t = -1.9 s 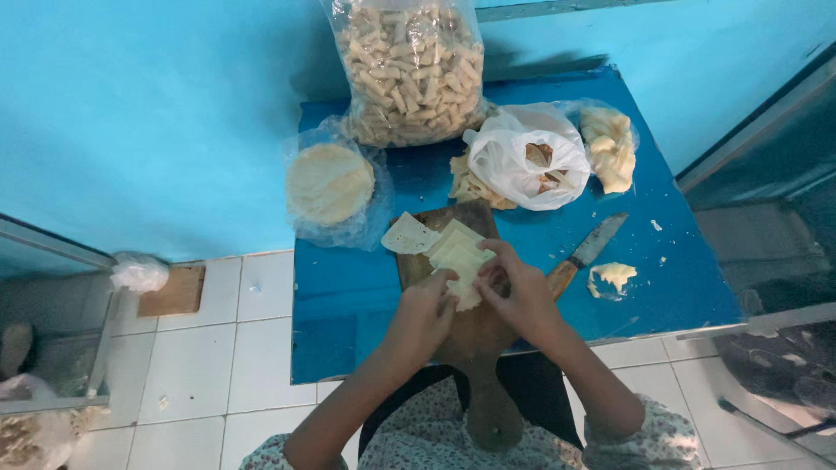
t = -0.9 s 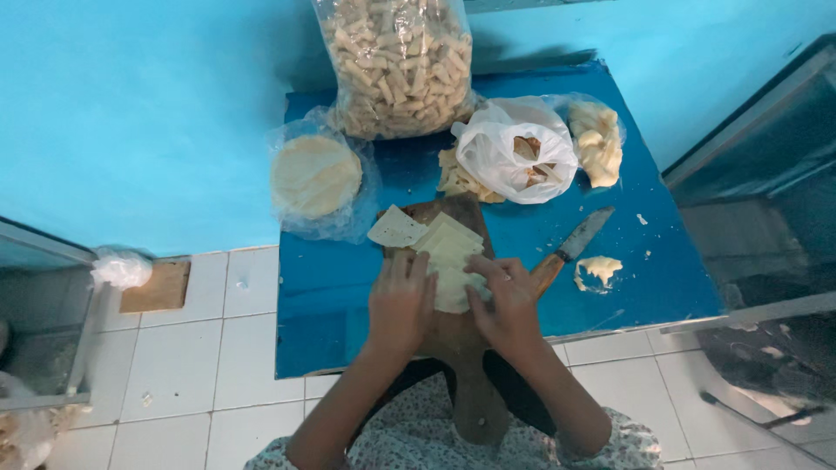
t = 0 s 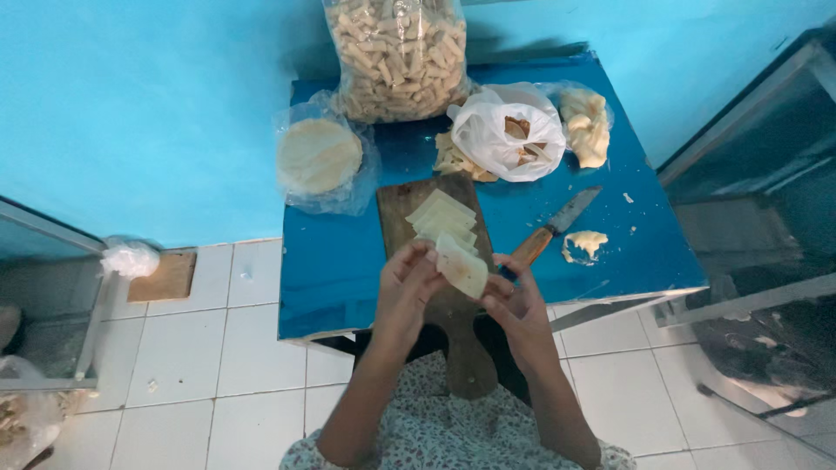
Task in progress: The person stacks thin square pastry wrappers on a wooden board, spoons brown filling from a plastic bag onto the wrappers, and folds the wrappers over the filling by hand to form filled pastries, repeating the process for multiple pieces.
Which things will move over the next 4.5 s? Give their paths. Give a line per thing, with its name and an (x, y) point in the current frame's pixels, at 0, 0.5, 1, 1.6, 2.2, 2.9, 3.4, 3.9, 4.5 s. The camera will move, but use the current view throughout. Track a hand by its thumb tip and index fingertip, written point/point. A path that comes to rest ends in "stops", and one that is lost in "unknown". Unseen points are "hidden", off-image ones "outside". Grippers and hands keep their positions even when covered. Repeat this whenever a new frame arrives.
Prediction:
left hand: (430, 252)/(436, 248) (442, 282)/(411, 247) (437, 281)/(413, 240) (437, 300)/(427, 264) (445, 308)/(442, 277) (427, 350)/(416, 341) (415, 351)/(406, 344) (463, 324)/(449, 289) (471, 328)/(460, 295)
right hand: (486, 301)/(500, 260) (473, 284)/(489, 249) (468, 271)/(478, 237) (506, 286)/(515, 266) (465, 290)/(468, 258) (613, 293)/(601, 262) (597, 284)/(583, 261) (515, 288)/(484, 261) (503, 285)/(478, 257)

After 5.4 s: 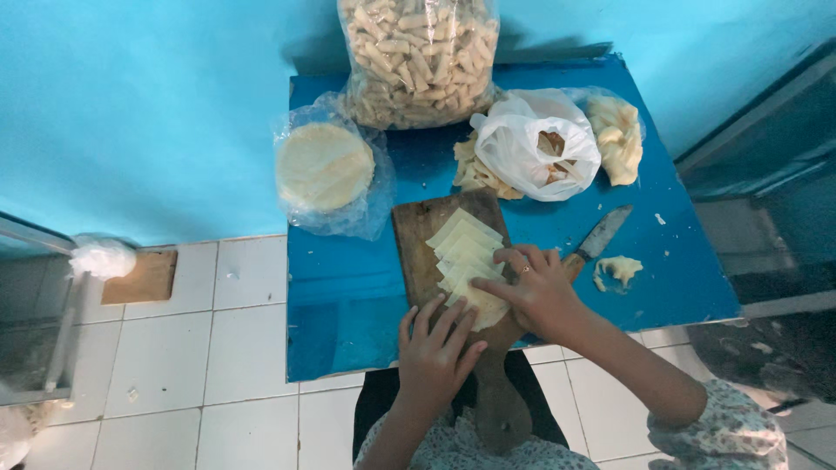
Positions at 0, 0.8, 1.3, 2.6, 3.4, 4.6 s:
left hand: (484, 344)/(472, 311) (479, 330)/(464, 295) (478, 330)/(464, 296) (469, 300)/(456, 270) (464, 291)/(451, 263) (459, 278)/(450, 249)
right hand: (513, 292)/(478, 280) (510, 278)/(483, 255) (512, 278)/(484, 260) (512, 261)/(474, 231) (498, 253)/(463, 230) (499, 241)/(462, 219)

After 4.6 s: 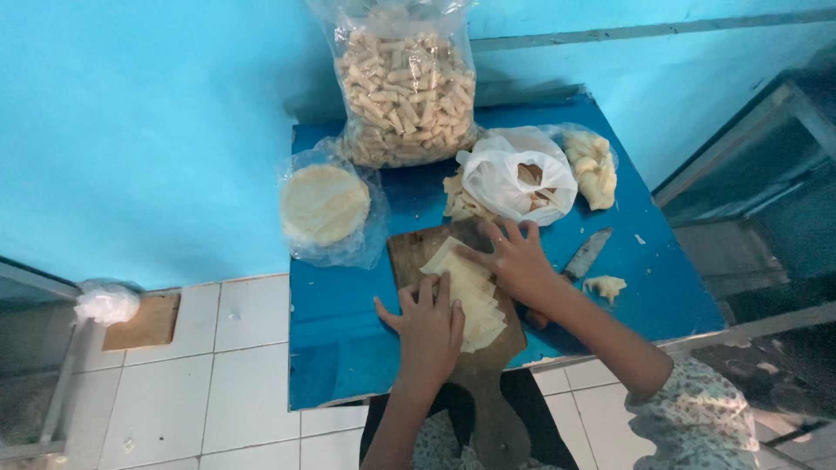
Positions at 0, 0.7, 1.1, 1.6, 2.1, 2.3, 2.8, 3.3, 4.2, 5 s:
small white plastic spoon: hidden hidden hidden (543, 194) (557, 188) (560, 190) (576, 189) (538, 267) (487, 324) (491, 335)
left hand: (456, 305)/(446, 277) (457, 307)/(448, 277) (452, 306)/(443, 278) (447, 310)/(440, 283) (446, 313)/(437, 289) (447, 314)/(439, 291) (446, 315)/(436, 293) (452, 350)/(426, 337) (448, 341)/(436, 323) (449, 342)/(435, 322)
right hand: (493, 268)/(456, 248) (498, 255)/(464, 234) (516, 241)/(493, 215) (542, 191)/(553, 170) (579, 185)/(571, 166) (579, 174)/(591, 162) (607, 169)/(629, 156) (577, 249)/(596, 235) (529, 335)/(544, 342) (532, 335)/(556, 333)

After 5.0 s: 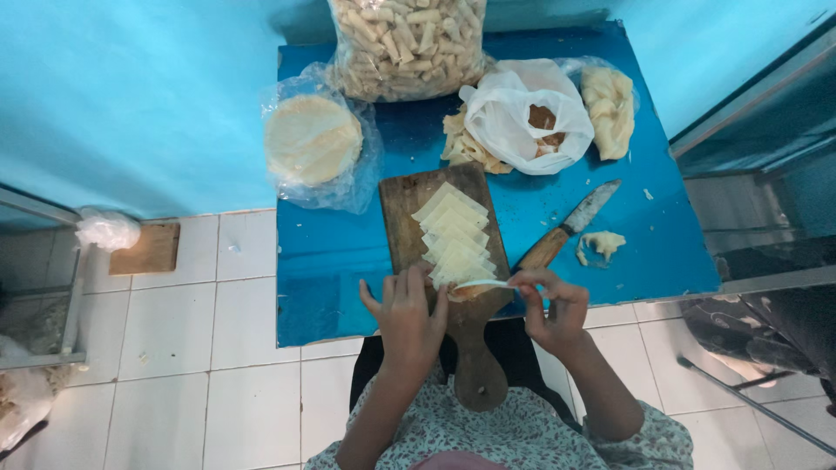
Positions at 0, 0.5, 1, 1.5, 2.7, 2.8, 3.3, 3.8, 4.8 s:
small white plastic spoon: (483, 285) (589, 146) hidden hidden hidden hidden hidden hidden hidden
left hand: (441, 289)/(429, 270) (442, 290)/(428, 269) (443, 288)/(437, 271) (462, 289)/(463, 273) (454, 309)/(463, 289) (452, 307)/(463, 290) (463, 291)/(464, 283) (460, 293)/(465, 282) (451, 289)/(450, 279)
right hand: (524, 287)/(548, 286) (619, 143)/(645, 139) (507, 274)/(516, 253) (491, 279)/(504, 255) (484, 303)/(490, 276) (481, 299)/(490, 269) (478, 297)/(489, 276) (484, 287)/(489, 272) (467, 292)/(474, 270)

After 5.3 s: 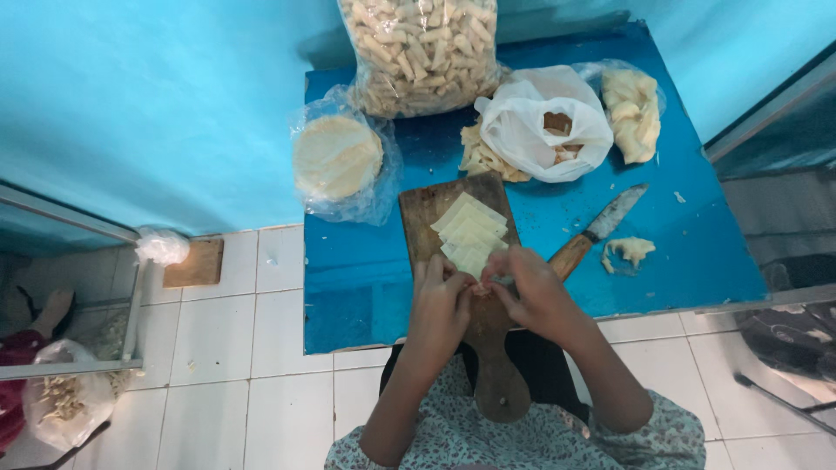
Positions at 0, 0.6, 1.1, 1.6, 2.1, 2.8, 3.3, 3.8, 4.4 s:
speckled pastry wrapper: (479, 282) (480, 278) (480, 273) (482, 271) (479, 263) (489, 260) (479, 264) outside hidden
left hand: (469, 290)/(470, 284) (471, 293)/(471, 283) (470, 285)/(471, 280) (475, 274)/(472, 264) (470, 270)/(472, 262) (481, 277)/(473, 245) (482, 280)/(462, 254) (486, 269)/(472, 254) (470, 263)/(462, 252)
right hand: (493, 286)/(493, 265) (492, 284)/(487, 260) (495, 285)/(492, 269) (497, 288)/(492, 271) (494, 276)/(486, 257) (503, 257)/(505, 213) (496, 266)/(502, 221) outside (427, 152)/(419, 116)

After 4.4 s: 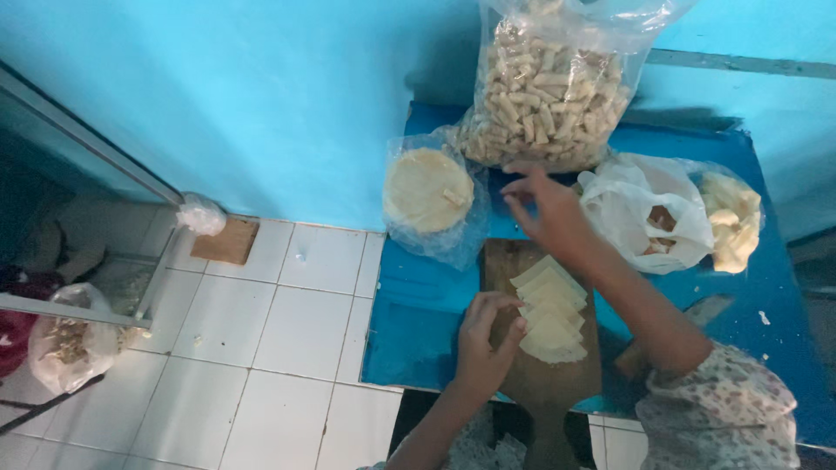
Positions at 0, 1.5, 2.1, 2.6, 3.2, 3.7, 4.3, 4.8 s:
small white plastic spoon: hidden hidden (660, 230) (655, 227) (658, 226) (668, 222) (677, 224) (676, 222)
left hand: (525, 319)/(517, 305) (513, 319)/(505, 302) (508, 321)/(502, 304) (511, 322)/(504, 305) stops
right hand: (505, 199)/(510, 164) (666, 196)/(693, 165) (669, 226)/(688, 201) (665, 219)/(685, 197) (675, 216)/(700, 199) (692, 200)/(729, 185) (708, 211)/(744, 199) (707, 204)/(743, 196)

